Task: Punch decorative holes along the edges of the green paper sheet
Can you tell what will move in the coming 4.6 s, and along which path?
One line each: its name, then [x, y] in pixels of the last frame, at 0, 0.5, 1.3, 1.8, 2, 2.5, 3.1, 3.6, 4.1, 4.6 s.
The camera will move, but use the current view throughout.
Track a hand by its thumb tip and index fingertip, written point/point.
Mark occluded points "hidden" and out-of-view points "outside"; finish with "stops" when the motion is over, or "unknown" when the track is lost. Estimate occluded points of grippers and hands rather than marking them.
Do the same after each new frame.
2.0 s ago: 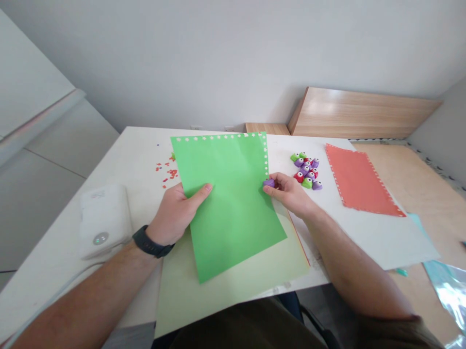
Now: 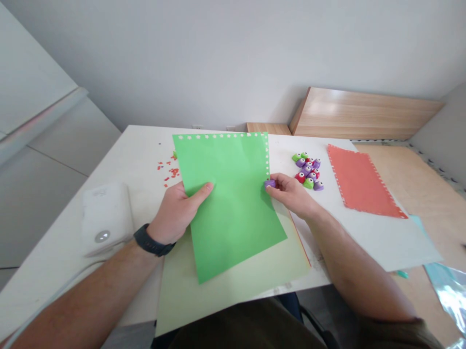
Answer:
bright green paper sheet: [230, 198] [230, 198] [231, 203] [232, 209] [233, 209] [233, 210] [233, 210] [231, 208] [230, 207] [229, 205]
purple craft hole punch: [271, 184] [270, 186] [269, 188] [269, 192] [269, 192] [270, 195] [270, 194] [269, 194] [269, 193] [271, 190]
right hand: [267, 189]/[264, 183] [265, 193]/[268, 182] [267, 192]/[269, 185] [271, 198]/[266, 191] [270, 199]/[266, 192] [270, 200]/[268, 195] [270, 201]/[266, 196] [271, 200]/[264, 193] [272, 199]/[265, 191] [271, 195]/[265, 188]

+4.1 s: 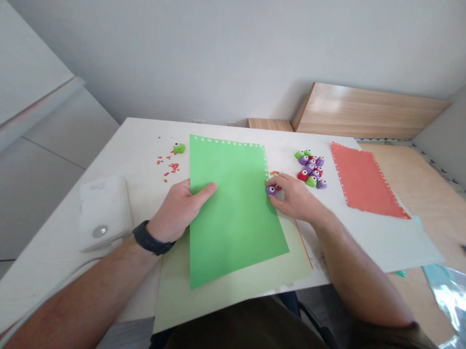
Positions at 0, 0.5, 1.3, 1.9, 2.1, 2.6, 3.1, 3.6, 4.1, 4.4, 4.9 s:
left hand: [222, 186]/[220, 179] [220, 186]/[219, 181] [217, 184]/[217, 183] stops
right hand: [274, 196]/[267, 188] [274, 192]/[267, 185] [275, 190]/[268, 183] [271, 188]/[269, 179] [273, 182]/[272, 178] [271, 187]/[273, 191] [270, 193]/[272, 192] [271, 190]/[274, 182] [269, 187]/[271, 185] [270, 187]/[273, 182] [269, 187]/[283, 183]

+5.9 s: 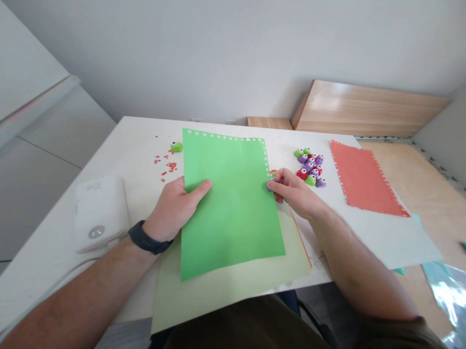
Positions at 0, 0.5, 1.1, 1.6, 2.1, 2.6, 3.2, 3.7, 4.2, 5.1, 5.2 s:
bright green paper sheet: [228, 199] [231, 206] [231, 207] [230, 209] [230, 208] [229, 208] [231, 208] [230, 207] [231, 207] [229, 203] [228, 203]
left hand: [214, 180]/[214, 177] [217, 185]/[218, 180] [217, 187]/[220, 182] [218, 188]/[220, 185] [217, 189]/[220, 183] [217, 188]/[220, 182] [216, 189]/[221, 182] [217, 187]/[220, 181] [217, 187]/[220, 182] [216, 185]/[218, 179] [216, 184]/[217, 178]
right hand: [267, 183]/[276, 182] [271, 197]/[268, 192] [281, 177]/[274, 162] [276, 181]/[279, 180] [274, 186]/[276, 182] [274, 186]/[277, 184] [276, 183]/[278, 183] [274, 186]/[279, 185] [273, 187]/[277, 184] [271, 195]/[270, 189] [270, 195]/[270, 190]

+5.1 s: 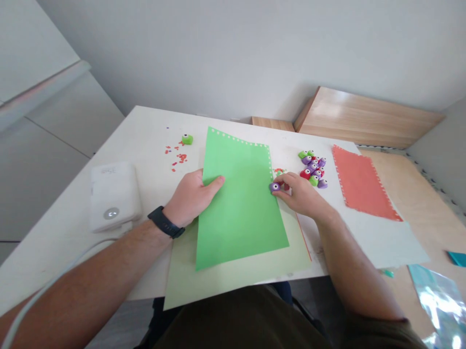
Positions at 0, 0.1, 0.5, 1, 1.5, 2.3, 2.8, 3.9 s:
purple craft hole punch: [275, 187] [275, 186] [279, 185] [279, 183] [279, 183] [289, 177] [286, 180] [267, 192]
left hand: [227, 177]/[227, 173] [227, 176]/[226, 172] [227, 177]/[225, 173] [227, 176]/[225, 173] [226, 177]/[224, 174] [220, 173]/[217, 173] [216, 177]/[207, 173] [240, 194]/[238, 173]
right hand: [275, 191]/[275, 186] [275, 191]/[275, 187] [280, 189]/[278, 186] [280, 189]/[280, 185] [280, 188]/[280, 184] [291, 178]/[285, 180] [291, 180]/[284, 182] [267, 201]/[268, 190]

